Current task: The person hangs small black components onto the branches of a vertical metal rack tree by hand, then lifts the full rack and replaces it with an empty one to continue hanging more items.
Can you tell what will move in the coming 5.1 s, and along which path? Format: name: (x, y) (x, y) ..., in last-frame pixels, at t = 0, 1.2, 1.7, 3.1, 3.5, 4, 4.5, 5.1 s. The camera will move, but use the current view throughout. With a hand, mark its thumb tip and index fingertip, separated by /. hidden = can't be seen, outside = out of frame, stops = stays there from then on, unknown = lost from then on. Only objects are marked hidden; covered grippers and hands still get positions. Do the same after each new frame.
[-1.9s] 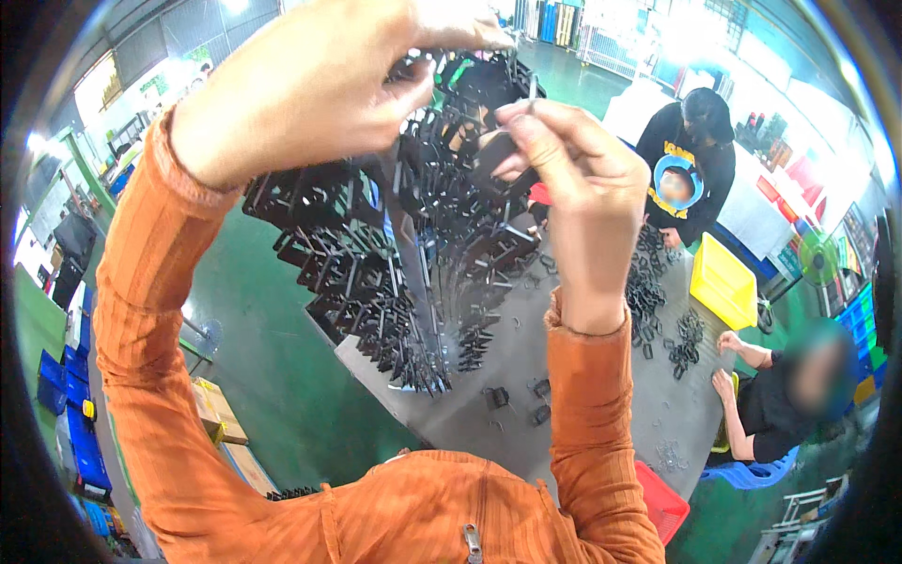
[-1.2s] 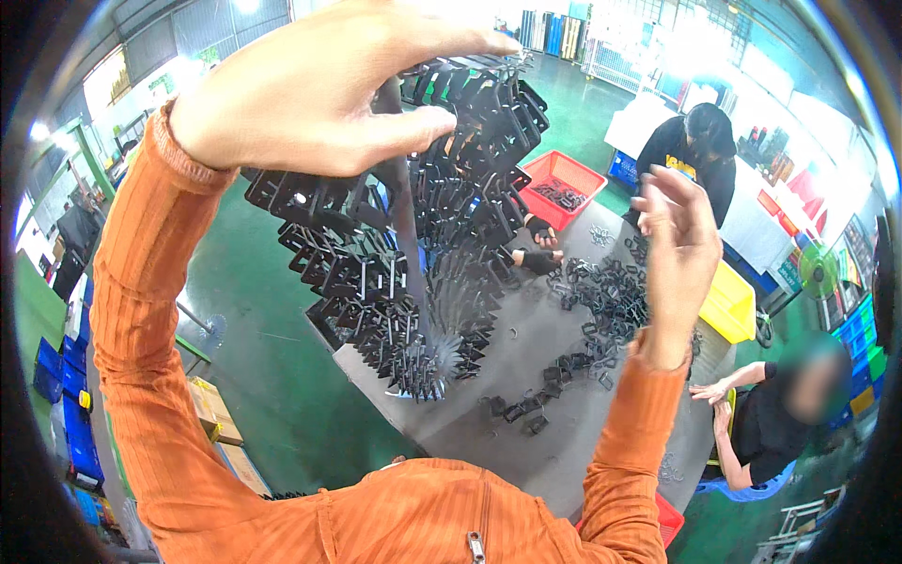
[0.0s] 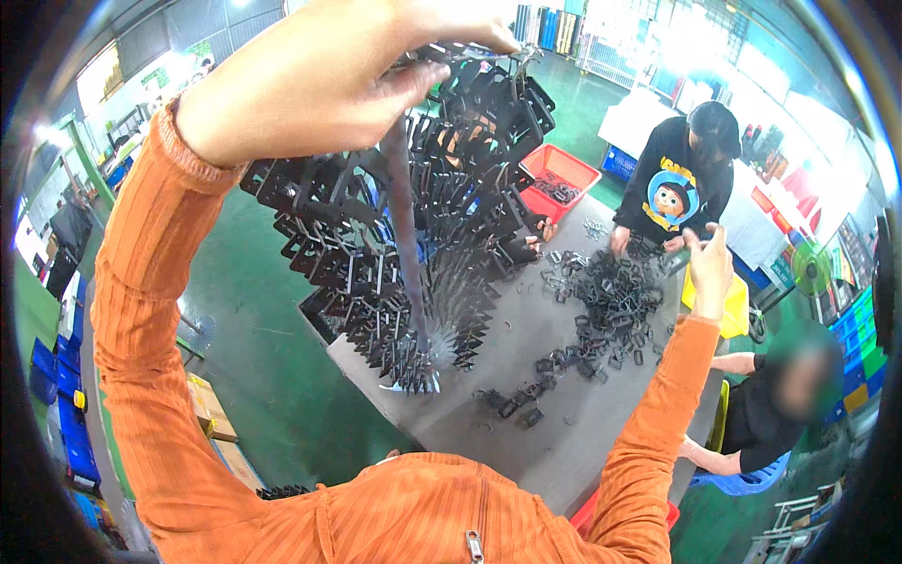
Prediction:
metal rack tree: (406, 226) (395, 240) (409, 245) (392, 233) (389, 253) (402, 254) (383, 260) (395, 265)
chain of black buckles: hidden hidden hidden (477, 204) (491, 236) (519, 278) hidden hidden
left hand: (421, 68)/(508, 38) (400, 84)/(491, 42) (456, 89)/(512, 61) (399, 72)/(479, 49) (389, 84)/(471, 67) (424, 77)/(517, 69) (446, 120)/(496, 63) (395, 93)/(447, 81)
right hand: (688, 221)/(696, 219) (684, 201)/(686, 195) (526, 124)/(540, 109) (482, 107)/(504, 98) (492, 116)/(499, 107) (568, 185)/(569, 174) (636, 210)/(642, 196) (501, 127)/(502, 120)

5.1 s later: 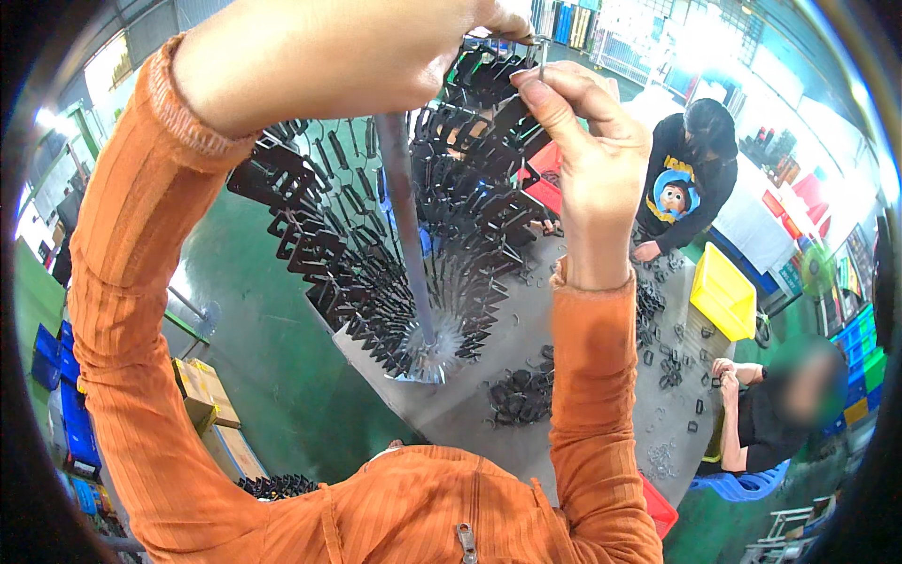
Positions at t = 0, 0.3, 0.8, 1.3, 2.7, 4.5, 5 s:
metal rack tree: (406, 219) (408, 217) (408, 211) (407, 220) (399, 203) (442, 215) (418, 189)
chain of black buckles: (507, 209) (565, 251) hidden hidden hidden hidden hidden
left hand: (413, 48)/(464, 42) (428, 32)/(514, 21) (457, 76)/(503, 39) (411, 38)/(465, 41) (435, 34)/(508, 27) (454, 37)/(507, 27) (454, 52)/(489, 49)
right hand: (516, 89)/(517, 83) (619, 153)/(614, 140) (636, 172)/(648, 144) (530, 97)/(515, 92) (553, 108)/(540, 98) (678, 135)/(670, 134) (533, 90)/(538, 77)

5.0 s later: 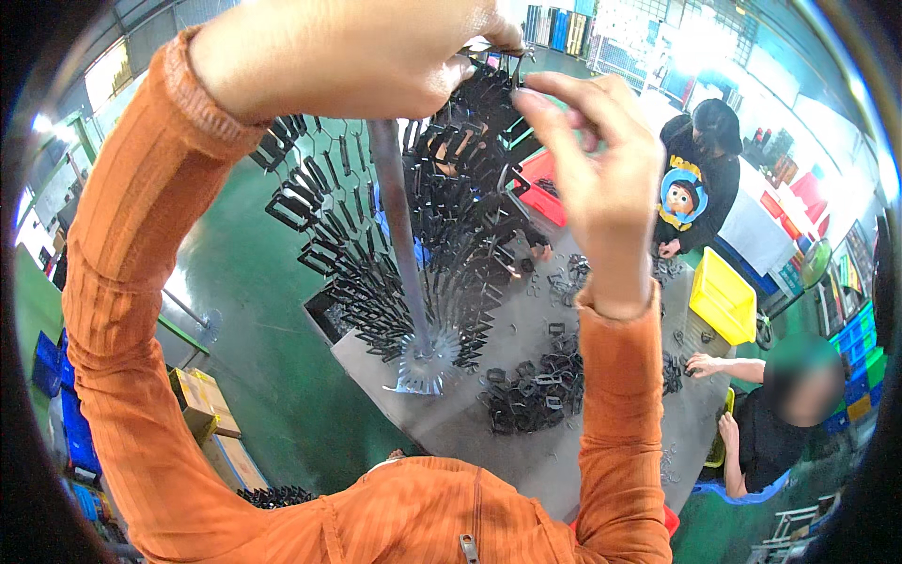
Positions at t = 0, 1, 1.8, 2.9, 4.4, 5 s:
metal rack tree: (399, 228) (394, 268) (390, 290) (381, 281) (383, 265) (354, 269)
left hand: (435, 69)/(476, 63) (502, 106)/(588, 47) (403, 85)/(530, 53) (375, 78)/(481, 55) (408, 77)/(488, 63) (412, 125)/(438, 78)
right hand: (527, 109)/(533, 93) (647, 170)/(649, 168) (670, 163)/(647, 156) (633, 150)/(606, 129) (648, 160)/(615, 146) (524, 166)/(537, 134)

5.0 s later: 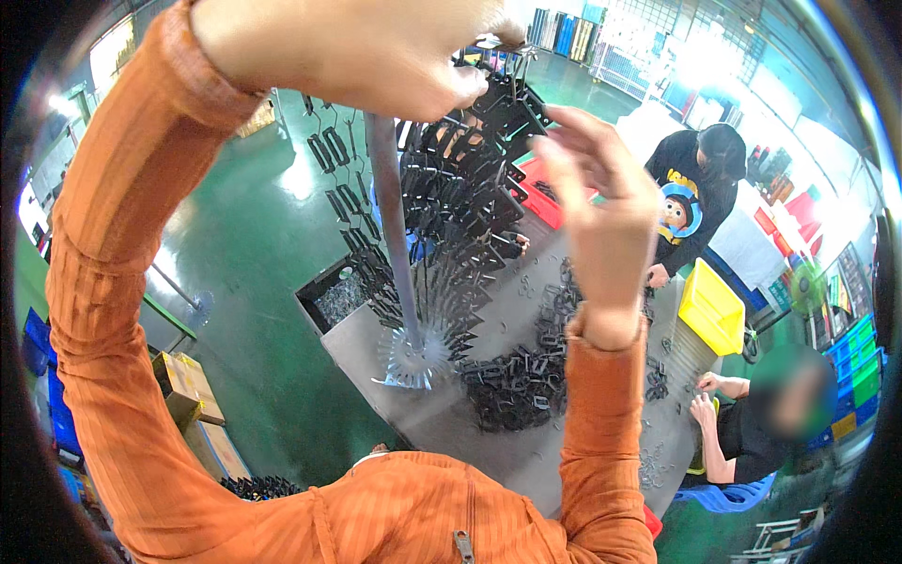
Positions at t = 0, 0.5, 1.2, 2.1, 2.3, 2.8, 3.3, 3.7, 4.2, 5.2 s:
metal rack tree: (392, 219) (389, 213) (394, 192) (381, 171) (389, 158) (383, 148) (375, 193) (395, 233) (400, 259) (388, 231)
chain of black buckles: hidden hidden hidden hidden hidden (464, 141) (574, 269) hidden hidden hidden
left hand: (466, 90)/(485, 59) (403, 50)/(448, 51) (442, 62)/(458, 44) (420, 52)/(464, 30) (444, 52)/(457, 36) (406, 40)/(431, 43) (396, 60)/(451, 43) (470, 101)/(457, 83) (441, 71)/(485, 66) (408, 77)/(444, 68)
right hand: (543, 150)/(556, 123) (520, 104)/(496, 99) (594, 148)/(601, 131) (649, 172)/(653, 174) (581, 122)/(588, 106) (470, 68)/(474, 62) (636, 151)/(635, 145) (561, 163)/(570, 137) (570, 142)/(561, 131) (489, 109)/(493, 98)

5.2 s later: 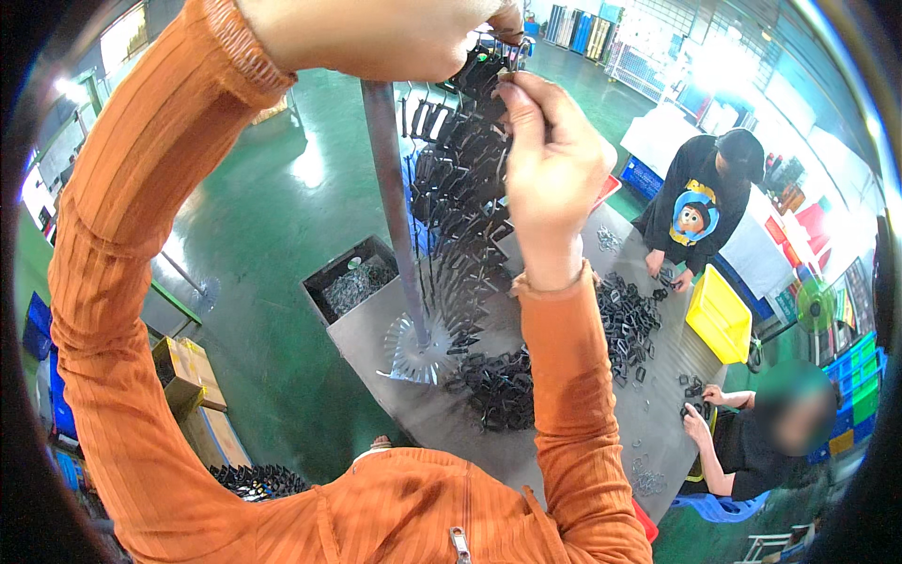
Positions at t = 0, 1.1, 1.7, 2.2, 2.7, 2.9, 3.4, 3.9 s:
metal rack tree: (393, 204) (392, 211) (405, 201) (423, 201) (400, 191) stops
chain of black buckles: hidden hidden hidden hidden (506, 208) (575, 235) hidden hidden
left hand: (419, 48)/(457, 41) (440, 51)/(490, 32) (424, 32)/(502, 29) (496, 65)/(516, 46) (435, 37)/(462, 47) (434, 35)/(474, 36) (471, 56)/(495, 49) (423, 35)/(464, 40)
right hand: (503, 86)/(508, 76) (541, 111)/(551, 98) (662, 136)/(646, 124) (615, 131)/(621, 122) (545, 97)/(527, 97) (649, 135)/(638, 130) (576, 127)/(581, 106) (522, 90)/(513, 80)

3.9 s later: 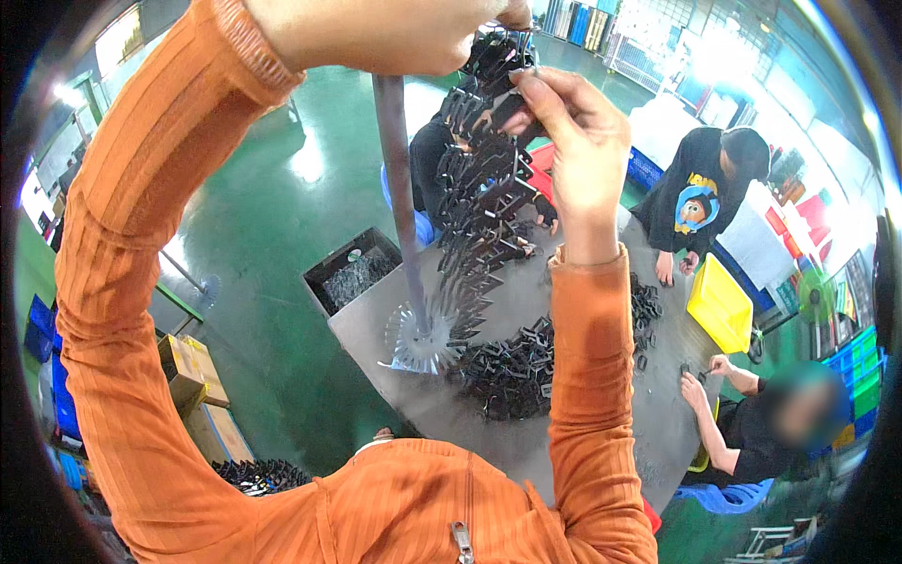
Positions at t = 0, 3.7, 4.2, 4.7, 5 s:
metal rack tree: (400, 195) hidden (425, 196) (421, 194) (421, 206)
chain of black buckles: hidden hidden hidden (513, 183) (520, 200)
right hand: (526, 85)/(516, 74) (516, 420)/(503, 405) (583, 241)/(586, 221) (521, 66)/(529, 67) (541, 73)/(529, 69)

